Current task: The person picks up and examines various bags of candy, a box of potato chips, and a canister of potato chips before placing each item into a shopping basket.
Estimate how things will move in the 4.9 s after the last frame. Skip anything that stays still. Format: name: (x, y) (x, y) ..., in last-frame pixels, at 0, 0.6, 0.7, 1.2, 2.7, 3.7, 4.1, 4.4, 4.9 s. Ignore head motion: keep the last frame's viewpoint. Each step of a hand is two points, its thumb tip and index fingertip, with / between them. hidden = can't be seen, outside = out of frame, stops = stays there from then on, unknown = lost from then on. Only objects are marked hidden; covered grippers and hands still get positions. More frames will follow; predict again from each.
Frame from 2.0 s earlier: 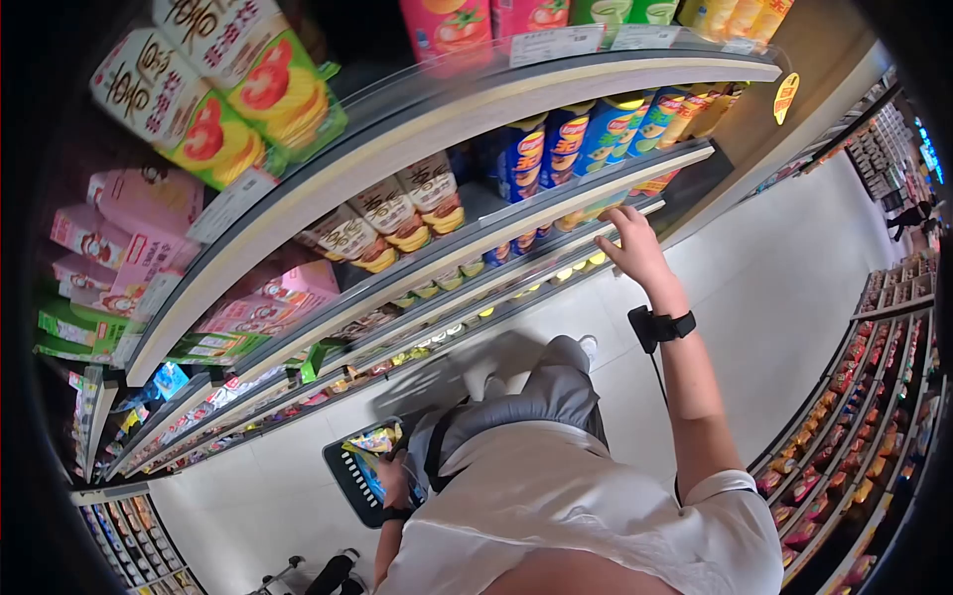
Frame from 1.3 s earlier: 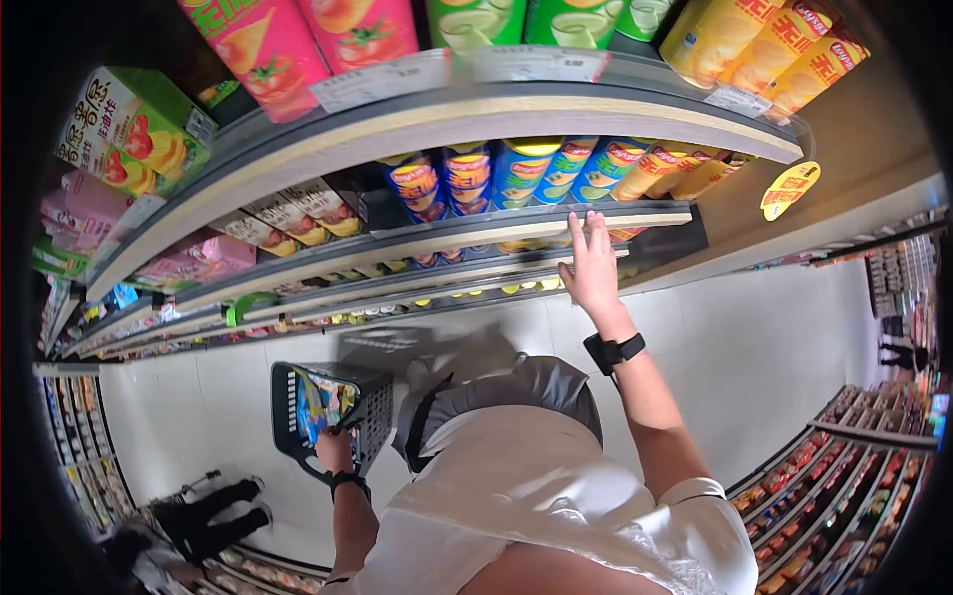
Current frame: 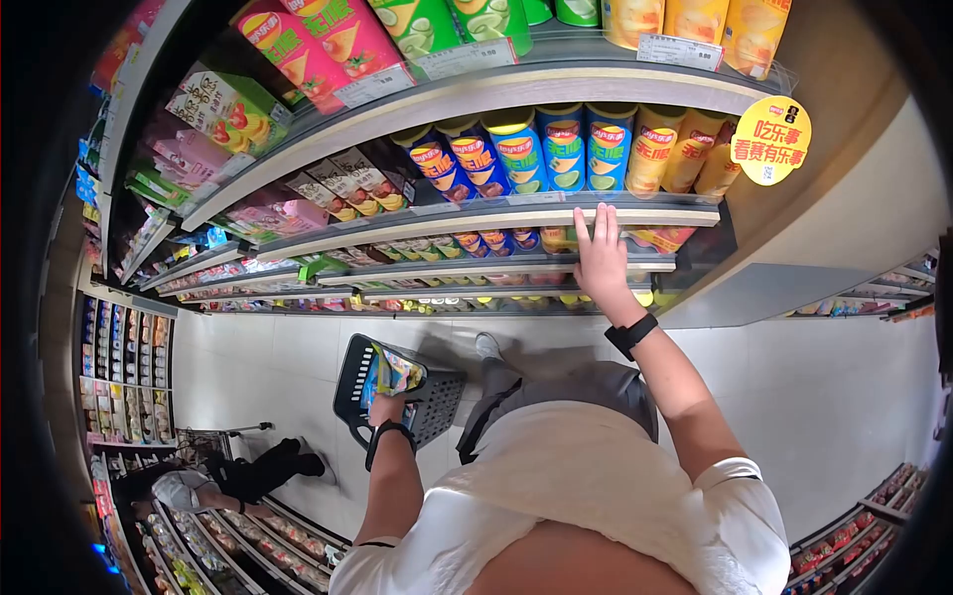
light blue Lay's lime chip canister: (517, 152) (517, 152) (517, 152) (517, 152) (530, 153) (506, 160) (467, 223) (483, 249) (498, 249)
light blue Lay's lime chip canister: (561, 149) (561, 149) (561, 149) (561, 149) (561, 149) (569, 146) (542, 143) (550, 149) (555, 154)
left hand: (407, 395)/(387, 397) (433, 184)/(397, 164) (424, 165)/(389, 149) (500, 153)/(462, 111) (542, 157)/(522, 135) (525, 168)/(492, 131) (452, 167)/(424, 149) (439, 173)/(437, 163) (447, 175)/(450, 167)
right hand: (584, 264)/(580, 208) (589, 263)/(580, 210) (590, 260)/(581, 210) (583, 267)/(578, 211) (591, 262)/(579, 212) (572, 168)/(584, 159) (531, 150)/(541, 117) (524, 131)/(546, 110) (548, 144)/(556, 112)

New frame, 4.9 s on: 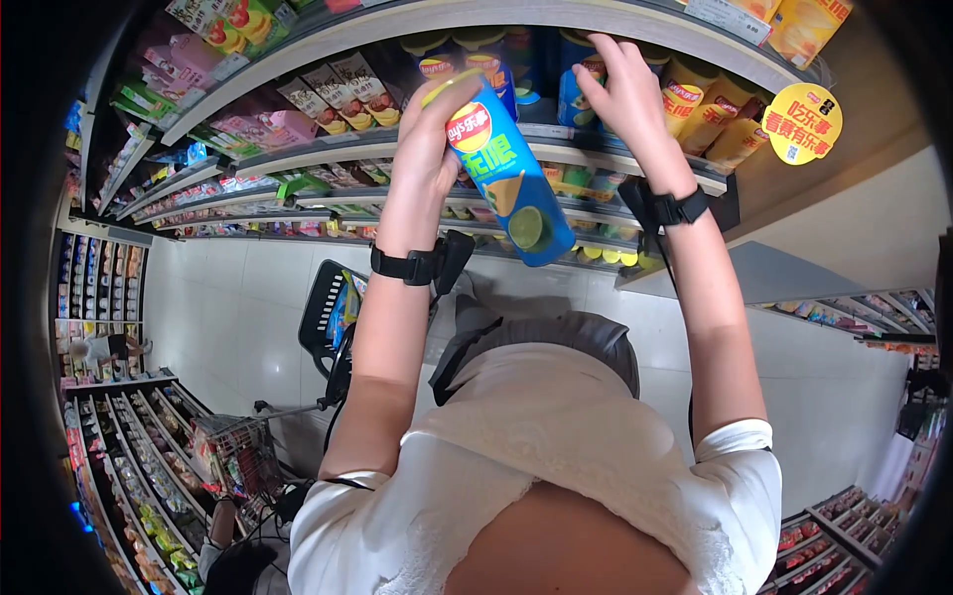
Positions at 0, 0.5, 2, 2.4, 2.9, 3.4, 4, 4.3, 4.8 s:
light blue Lay's lime chip canister: (500, 171) (501, 178) (512, 172) (511, 185) (516, 190) (527, 202) (473, 203) (373, 223) (306, 317)
left hand: (465, 78)/(467, 74) (423, 90)/(483, 72) (464, 127)/(534, 141) (498, 158)/(532, 161) (484, 160)/(538, 163) (469, 149)/(518, 149) (419, 181)/(471, 164) (320, 218)/(346, 198) (311, 307)/(290, 305)
right hand: (575, 70)/(589, 41) (556, 252)/(509, 216) (558, 272)/(559, 238) (553, 255)/(564, 216) (541, 268)/(571, 198) (562, 261)/(548, 173) (492, 249)/(455, 169) (529, 254)/(510, 194) (509, 264)/(498, 240)

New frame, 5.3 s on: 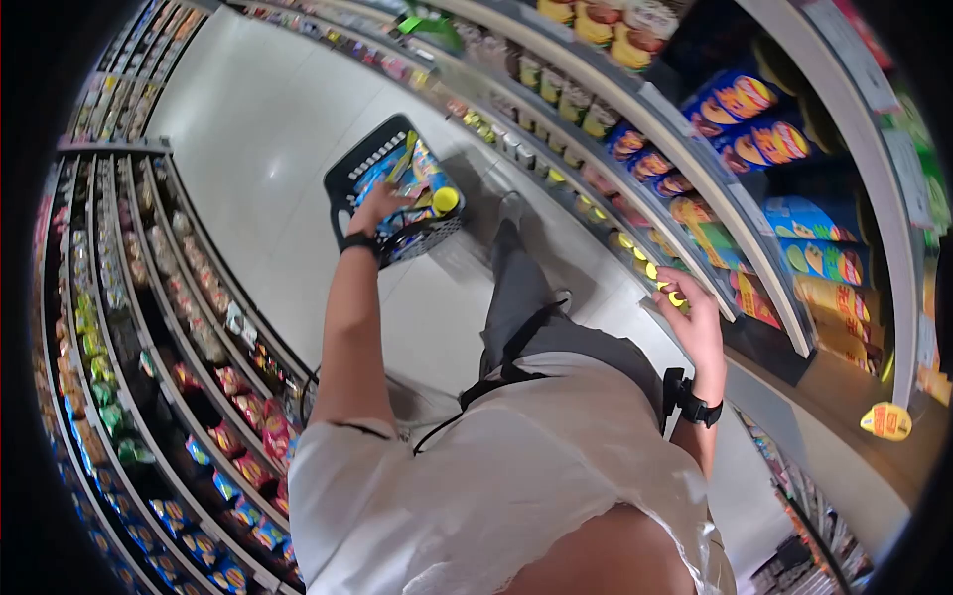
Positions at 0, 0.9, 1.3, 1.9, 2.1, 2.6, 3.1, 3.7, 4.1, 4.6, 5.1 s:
dark plastic shopping basket: (396, 193) (411, 203) (408, 205) (406, 213) (405, 211) (405, 213) (406, 213) (408, 219) stops
light blue Lay's lime chip canister: (432, 187) (462, 218) (461, 222) (459, 217) (458, 215) (458, 217) (462, 217) (473, 220) stops
light blue Lay's lime chip canister: (810, 217) (810, 217) (816, 221) (806, 212) (806, 211) (799, 190) stops
left hand: (413, 206)/(397, 187) (423, 244)/(412, 240) (427, 247)/(417, 240) (440, 242)/(426, 237) (437, 241)/(424, 237) (439, 240)/(425, 236) (441, 240)/(427, 234) (445, 241)/(429, 235) (443, 244)/(431, 235) (442, 239)/(425, 235) (456, 238)/(446, 249)
right hand: (660, 297)/(664, 270) (840, 344)/(851, 334) (856, 259)/(876, 252) (834, 214)/(838, 236) (837, 209)/(850, 217) (826, 193)/(843, 192) (764, 292)/(793, 275) (739, 289)/(776, 272) stops

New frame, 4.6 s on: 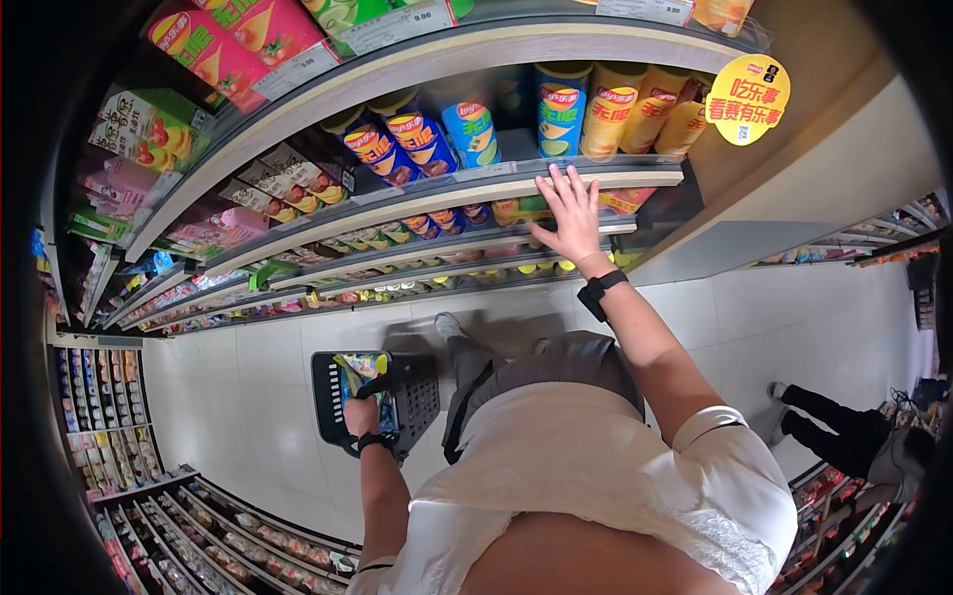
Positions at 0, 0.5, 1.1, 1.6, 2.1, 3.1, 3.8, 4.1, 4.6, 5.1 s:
right hand: (534, 224)/(540, 178) (540, 220)/(539, 179) (558, 219)/(539, 180) (559, 220)/(542, 183) (559, 218)/(542, 183) (539, 215)/(541, 182) unknown

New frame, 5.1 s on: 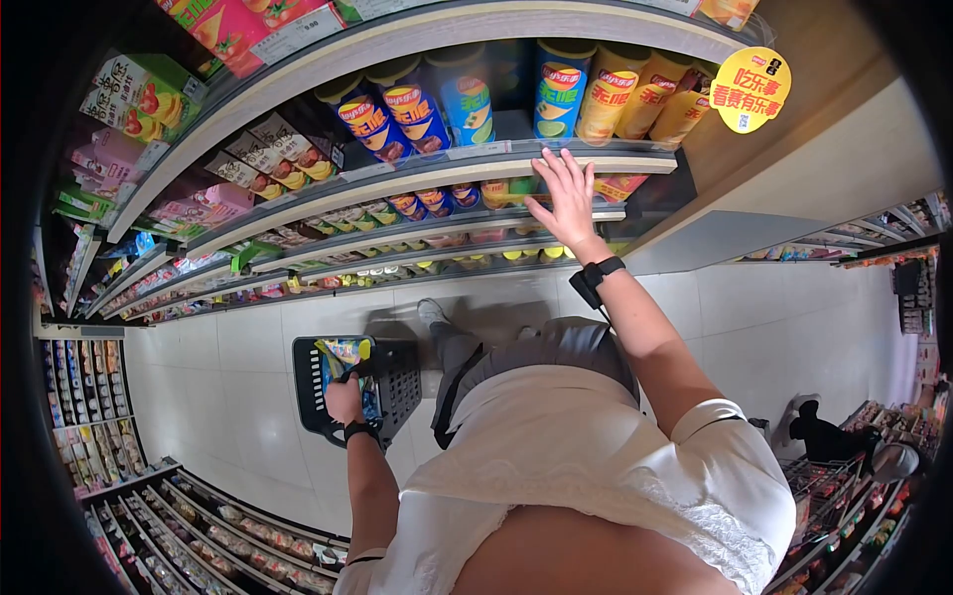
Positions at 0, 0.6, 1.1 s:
right hand: (530, 200)/(536, 162) (535, 205)/(546, 163) (586, 192)/(609, 158)

